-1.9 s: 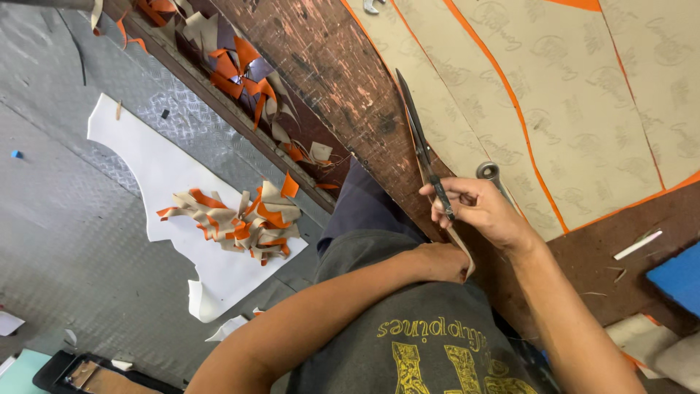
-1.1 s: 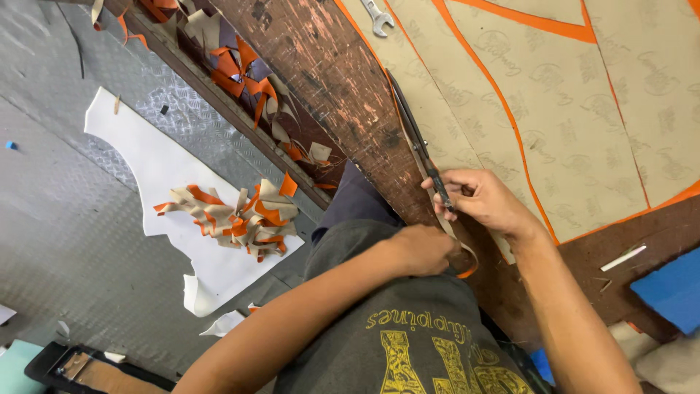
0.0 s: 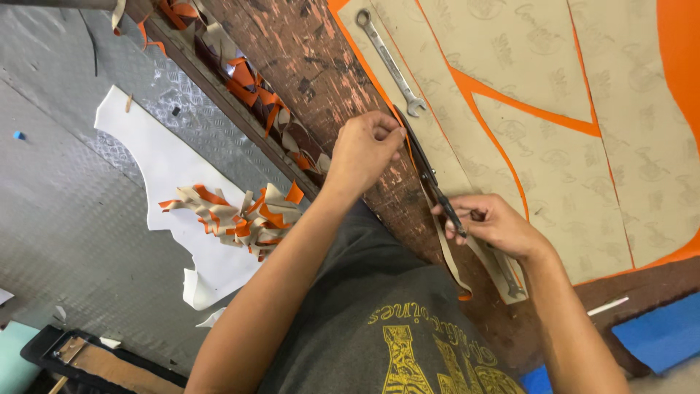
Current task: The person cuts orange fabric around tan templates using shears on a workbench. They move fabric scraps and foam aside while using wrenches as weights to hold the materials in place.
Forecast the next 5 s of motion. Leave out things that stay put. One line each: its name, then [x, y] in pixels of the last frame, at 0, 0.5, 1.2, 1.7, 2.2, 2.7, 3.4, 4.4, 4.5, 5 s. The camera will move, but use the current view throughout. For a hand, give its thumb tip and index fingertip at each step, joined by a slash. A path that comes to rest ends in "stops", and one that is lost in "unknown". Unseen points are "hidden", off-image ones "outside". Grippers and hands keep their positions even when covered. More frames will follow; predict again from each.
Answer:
large black shears: [429, 175] [424, 162] [405, 119] [400, 106] [397, 153] [471, 193] [517, 342] [545, 351] [546, 350] [558, 318]
thin orange and tan scrap strip: [432, 210] [427, 202] [427, 189] [427, 189] [390, 204] [250, 116] hidden hidden hidden hidden
left hand: [399, 133]/[397, 136] [392, 117]/[392, 122] [391, 125]/[390, 129] [391, 133]/[390, 136] [330, 174]/[327, 174] [175, 135]/[159, 108] [456, 281]/[484, 280] [497, 272]/[515, 263] [500, 284]/[524, 274] [506, 291]/[536, 277]
right hand: [456, 228]/[435, 214] [451, 213]/[432, 203] [441, 169]/[420, 161] [432, 146]/[411, 142] [427, 179]/[414, 174] [472, 240]/[455, 226] [480, 363]/[479, 344] outside/[531, 378] outside/[538, 373] [579, 370]/[558, 350]

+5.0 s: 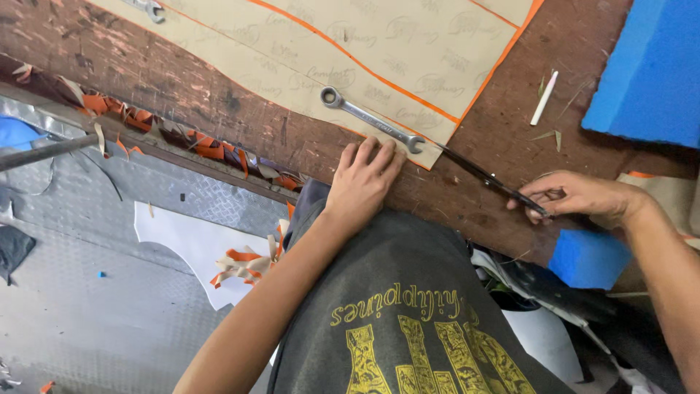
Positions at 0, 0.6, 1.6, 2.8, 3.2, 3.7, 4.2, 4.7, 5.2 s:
large black shears: [491, 181] [476, 167] [455, 158] [436, 142] [435, 139] [428, 139] [411, 134] [397, 125] [382, 113]
left hand: [387, 180]/[402, 150] [386, 179]/[399, 149] [388, 182]/[400, 151] [390, 184]/[402, 154] [348, 131]/[350, 97] [353, 132]/[337, 92] [357, 134]/[296, 90] [358, 136]/[298, 96] [356, 136]/[299, 96]
right hand: [534, 218]/[512, 212] [523, 202]/[500, 197] [499, 190]/[480, 187] [474, 169]/[456, 168] [474, 171]/[457, 169] [466, 167]/[447, 167] [449, 161]/[432, 162] [433, 153]/[419, 154] [416, 143]/[403, 142]

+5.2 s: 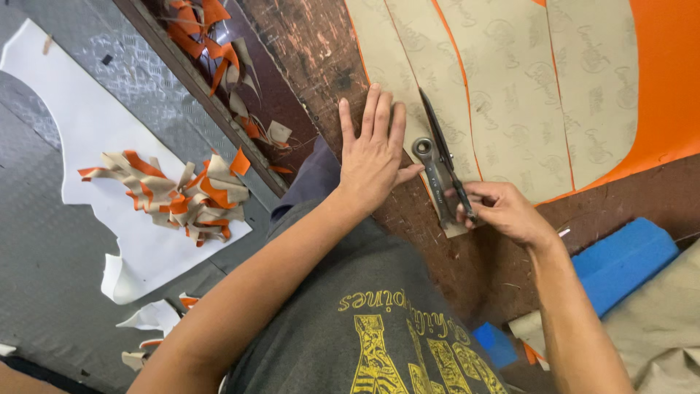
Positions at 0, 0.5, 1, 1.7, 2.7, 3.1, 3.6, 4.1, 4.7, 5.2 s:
large black shears: [447, 161] [438, 146] [431, 143] [413, 113] [402, 76] [404, 80] [393, 60] [382, 39] [369, 13] outside
left hand: [420, 170]/[398, 103] [418, 172]/[398, 108] [361, 69]/outside [361, 79]/[337, 2] [372, 81]/outside [369, 61]/outside [342, 19]/outside [339, 15]/outside [338, 20]/outside [336, 21]/outside
right hand: [465, 205]/[449, 195] [454, 195]/[440, 185] [453, 189]/[438, 181] [432, 164]/[418, 158] [423, 126]/[410, 119] [423, 126]/[411, 120] [413, 103]/[402, 100] [401, 78]/[390, 79] [389, 52]/[379, 55] [375, 30]/[362, 34]

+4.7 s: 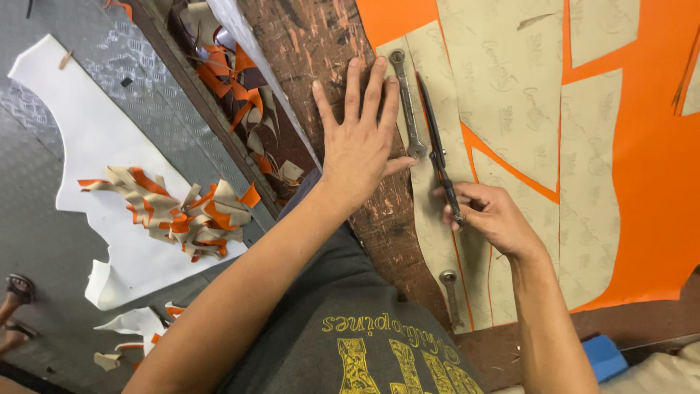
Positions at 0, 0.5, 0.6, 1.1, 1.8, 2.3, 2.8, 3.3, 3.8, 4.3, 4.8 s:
large black shears: [437, 158] [430, 136] [430, 131] [425, 119] [516, 78] [518, 90] [501, 97] [525, 56] [550, 187] [545, 249] [521, 287]
silver combination wrench: [407, 105] [407, 105] [407, 105] [407, 105] [407, 105] [407, 105] [407, 105] [407, 105] [407, 105] [407, 105] [380, 173]
left hand: [410, 165]/[389, 77] [407, 166]/[388, 80] [408, 166]/[388, 80] [405, 168]/[384, 83] [408, 195]/[396, 114] [403, 215]/[393, 139] [403, 218]/[396, 142] [406, 215]/[394, 135] [426, 201]/[426, 138] [388, 168]/[422, 147] [373, 185]/[383, 185]
right hand: [451, 205]/[438, 196] [444, 186]/[428, 178] [444, 186]/[428, 178] [442, 174]/[427, 169] [600, 78]/[575, 79] [595, 81]/[568, 82] [583, 98]/[557, 100] [608, 86]/[572, 83] [537, 236]/[530, 217] [520, 279]/[540, 269] [426, 267]/[448, 262]

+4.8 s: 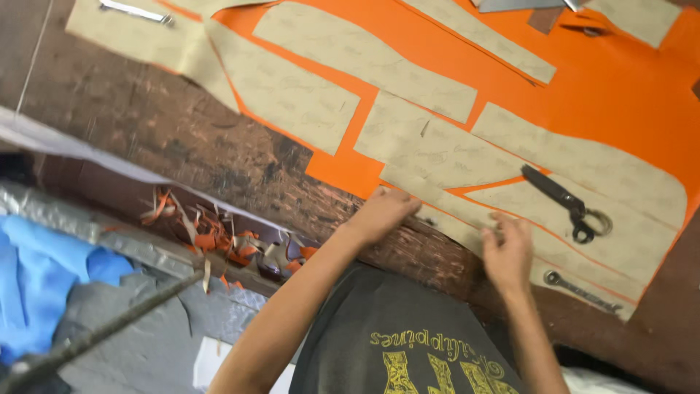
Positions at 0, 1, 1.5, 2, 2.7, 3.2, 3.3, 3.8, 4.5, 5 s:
silver combination wrench: [407, 208] [381, 97] stops
ratchet ring wrench: [583, 292] [583, 292] [569, 288] [631, 239] [613, 220] stops
white marking pencil: [675, 250] [675, 250] [675, 250] [675, 250] [645, 256] [587, 258] [588, 259] [577, 269] [601, 280] [599, 281]
left hand: [404, 213]/[410, 209] [278, 151]/[280, 138] [437, 223]/[453, 212] [432, 221]/[448, 207] [414, 214]/[426, 196] [381, 170]/[388, 145] [379, 172]/[383, 147] [386, 182]/[386, 159] [422, 208]/[423, 181] [435, 224]/[439, 196]
right hand: [486, 234]/[494, 218] [496, 301]/[508, 298] [531, 279]/[536, 269] [597, 228]/[594, 216] [632, 268]/[638, 269] [554, 263]/[559, 250] [544, 262]/[557, 250] [543, 268]/[557, 257] [564, 275]/[579, 269] [565, 271]/[574, 270]

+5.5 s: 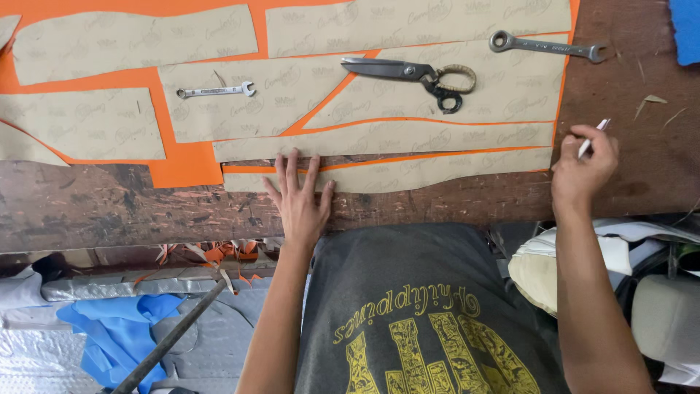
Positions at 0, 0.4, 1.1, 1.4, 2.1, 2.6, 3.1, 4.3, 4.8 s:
white marking pencil: [593, 138] [565, 173] [604, 173] [570, 135] [575, 139] [576, 138] [588, 119] [529, 132] [615, 124]
narrow tan template strip with orange fabric: [387, 177] [388, 181] [407, 199] [398, 202] stops
left hand: [333, 186]/[318, 157] [332, 197]/[324, 172] [268, 177]/[257, 157] [308, 176]/[289, 147] [310, 173]/[289, 147] [311, 172]/[289, 146] [345, 154]/[328, 122] [312, 178]/[299, 156] [315, 179]/[305, 157]
right hand: [560, 145]/[566, 137] [536, 175]/[547, 172] [567, 172]/[574, 170] [543, 147]/[552, 135] [548, 142]/[557, 132] [554, 140]/[560, 130] [562, 124]/[568, 117] [509, 139]/[512, 128] [587, 137]/[584, 125]

